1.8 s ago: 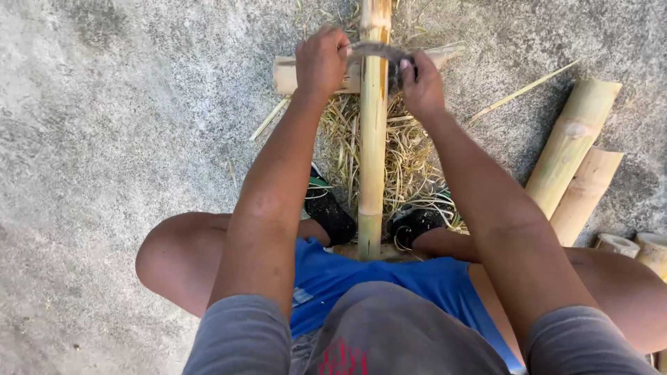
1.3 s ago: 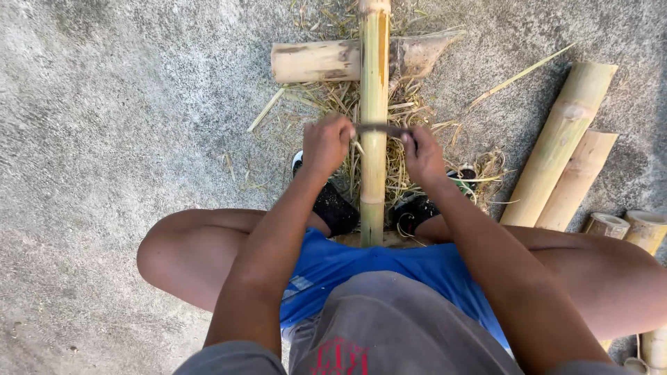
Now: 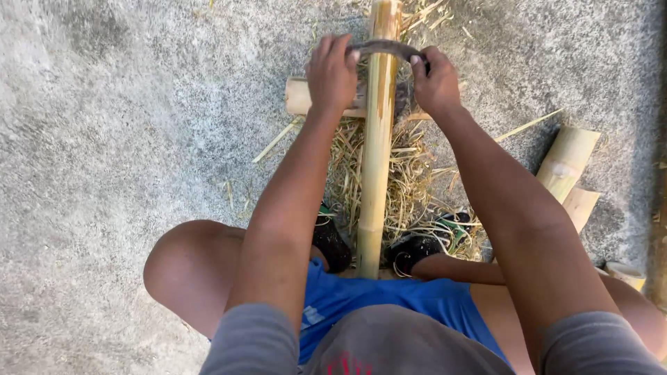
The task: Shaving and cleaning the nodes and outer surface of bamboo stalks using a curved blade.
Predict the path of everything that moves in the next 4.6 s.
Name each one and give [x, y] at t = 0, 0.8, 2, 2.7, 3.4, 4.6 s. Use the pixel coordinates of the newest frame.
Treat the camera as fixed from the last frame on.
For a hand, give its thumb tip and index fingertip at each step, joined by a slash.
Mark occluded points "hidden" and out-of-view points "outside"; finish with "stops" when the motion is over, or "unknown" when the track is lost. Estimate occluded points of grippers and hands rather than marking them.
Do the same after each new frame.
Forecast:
curved metal blade with dark handle: [386, 46] [381, 108] [388, 62] [384, 168] [383, 73] [381, 51]
left hand: [357, 55]/[348, 38] [351, 110]/[348, 114] [357, 65]/[351, 71] [353, 178]/[352, 182] [354, 78]/[352, 83] [354, 53]/[350, 57]
right hand: [412, 61]/[415, 68] [407, 114]/[408, 119] [412, 69]/[415, 76] [408, 171]/[408, 171] [409, 83]/[412, 89] [405, 55]/[412, 60]

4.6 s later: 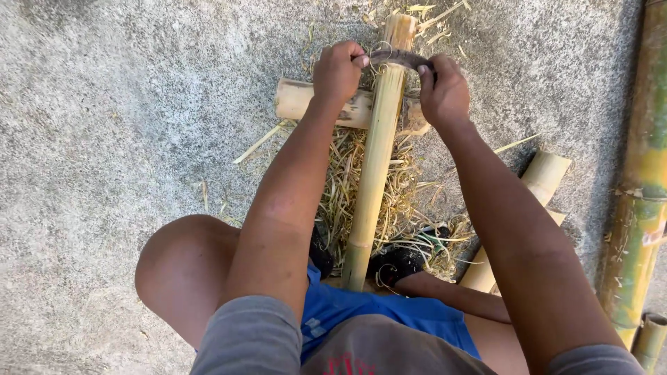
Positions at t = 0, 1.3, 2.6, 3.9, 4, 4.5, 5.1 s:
curved metal blade with dark handle: [396, 57] [395, 82] [399, 51] [409, 17] [410, 12] outside [405, 54]
left hand: [367, 55]/[362, 59] [357, 81]/[356, 87] [369, 45]/[362, 52] [372, 18]/[373, 18] [370, 8]/[373, 9] outside/[373, 2] [371, 55]/[369, 58]
right hand: [423, 66]/[427, 71] [418, 94]/[418, 99] [419, 68]/[419, 76] [433, 30]/[435, 37] [434, 20]/[437, 26] [433, 11]/[433, 21] [426, 66]/[426, 76]

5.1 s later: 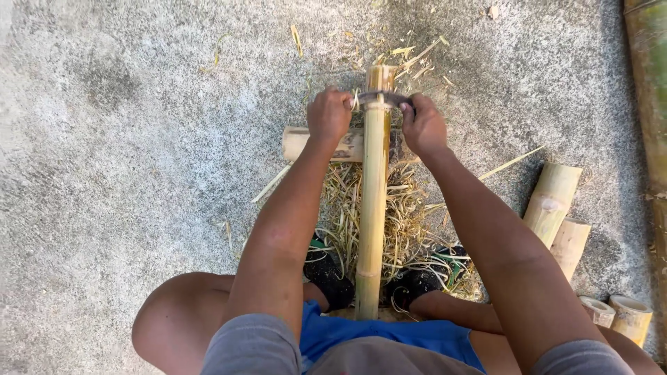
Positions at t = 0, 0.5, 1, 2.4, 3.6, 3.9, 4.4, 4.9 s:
curved metal blade with dark handle: [382, 97] [371, 209] [390, 70] [386, 64] [388, 96] [384, 53] [382, 99] [382, 156]
left hand: [352, 102]/[350, 105] [341, 216]/[342, 217] [350, 75]/[353, 80] [353, 66]/[353, 70] [354, 102]/[356, 108] [356, 57]/[355, 61] [352, 99]/[351, 107] [352, 166]/[349, 173]
right hand: [403, 105]/[406, 113] [393, 207]/[391, 208] [409, 76]/[411, 79] [407, 73]/[413, 78] [408, 99]/[415, 106] [405, 59]/[413, 65] [405, 102]/[410, 113] [410, 155]/[411, 157]

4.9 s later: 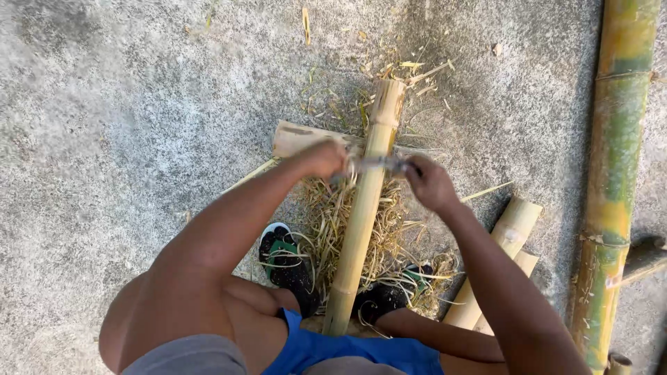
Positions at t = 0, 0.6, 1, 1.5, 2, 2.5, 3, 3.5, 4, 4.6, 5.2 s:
curved metal blade with dark handle: [377, 164] [418, 74] [415, 77] [407, 101] [401, 116] [404, 76] [381, 163] [396, 112] [436, 65] [391, 112] [402, 110]
left hand: [343, 167]/[338, 174] [384, 65]/[376, 73] [381, 71]/[372, 78] [369, 96]/[366, 104] [363, 112]/[360, 120] [376, 69]/[369, 76] [344, 152]/[345, 160] [407, 185]/[362, 158] [393, 182]/[365, 150] [399, 189]/[366, 157] [394, 189]/[363, 157]
right hand: [407, 168]/[405, 170] [436, 89]/[437, 94] [435, 90]/[441, 94] [429, 111]/[429, 119] [423, 127]/[426, 132] [426, 92]/[429, 100] [400, 183]/[403, 181] [431, 124]/[428, 125] [469, 73]/[474, 91] [435, 107]/[433, 118] [434, 110]/[436, 116]

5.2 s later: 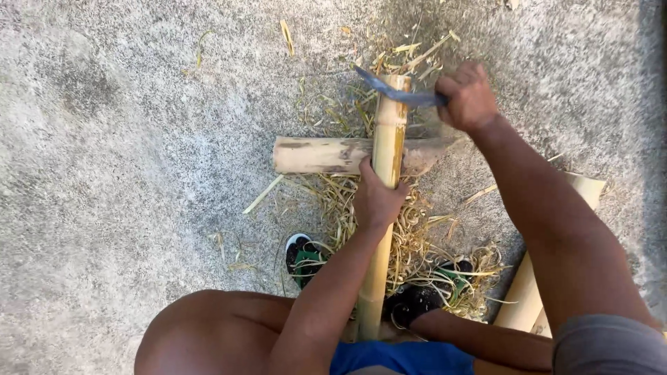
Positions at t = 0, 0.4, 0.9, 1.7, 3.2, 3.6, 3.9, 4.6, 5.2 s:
curved metal blade with dark handle: [401, 96] [419, 77] [407, 106] [456, 39] [394, 58] [388, 105] [389, 112] [379, 238] [397, 79]
left hand: [403, 185]/[366, 157] [405, 186]/[366, 160] [401, 184]/[364, 158] [404, 181]/[367, 152] [366, 57]/[362, 61] [357, 103]/[359, 107] [358, 108]/[357, 114] [351, 246]/[346, 244] [368, 68]/[364, 78]
right hand: [438, 88]/[441, 94] [460, 73]/[460, 90] [451, 96]/[462, 109] [504, 42]/[514, 44] [420, 69]/[421, 87] [415, 120]/[413, 131] [412, 126]/[416, 147] [404, 243]/[407, 244] [417, 95]/[422, 116]

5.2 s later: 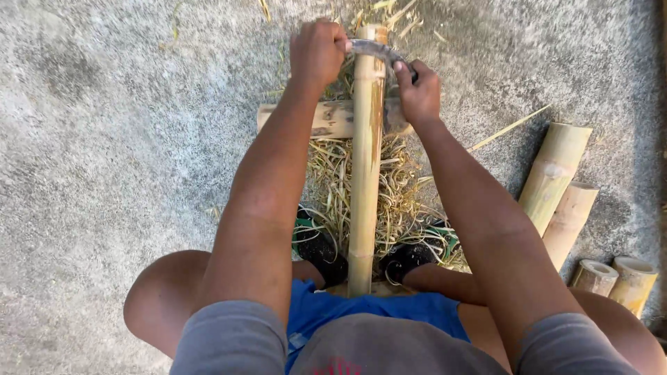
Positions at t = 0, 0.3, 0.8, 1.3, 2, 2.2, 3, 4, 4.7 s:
curved metal blade with dark handle: [375, 49] [373, 119] [379, 146] [372, 37] [377, 179] [387, 192] [387, 46] [384, 48] [373, 229]
long pale shaved bamboo stalk: [366, 164] [366, 164] [366, 164] [366, 164] [366, 164] [366, 164] [375, 180] [375, 173] [375, 173]
left hand: [346, 41]/[343, 51] [345, 115]/[343, 121] [349, 145]/[347, 147] [347, 35]/[339, 38] [351, 180]/[345, 187] [355, 205]/[354, 210] [393, 200]/[368, 179] [357, 48]/[353, 54] [347, 236]/[345, 236]
right hand: [396, 64]/[404, 85] [395, 132]/[398, 141] [402, 156]/[404, 165] [394, 44]/[405, 58] [400, 188]/[403, 192] [417, 202]/[416, 211] [427, 64]/[423, 84] [404, 55]/[413, 70] [396, 227]/[403, 231]

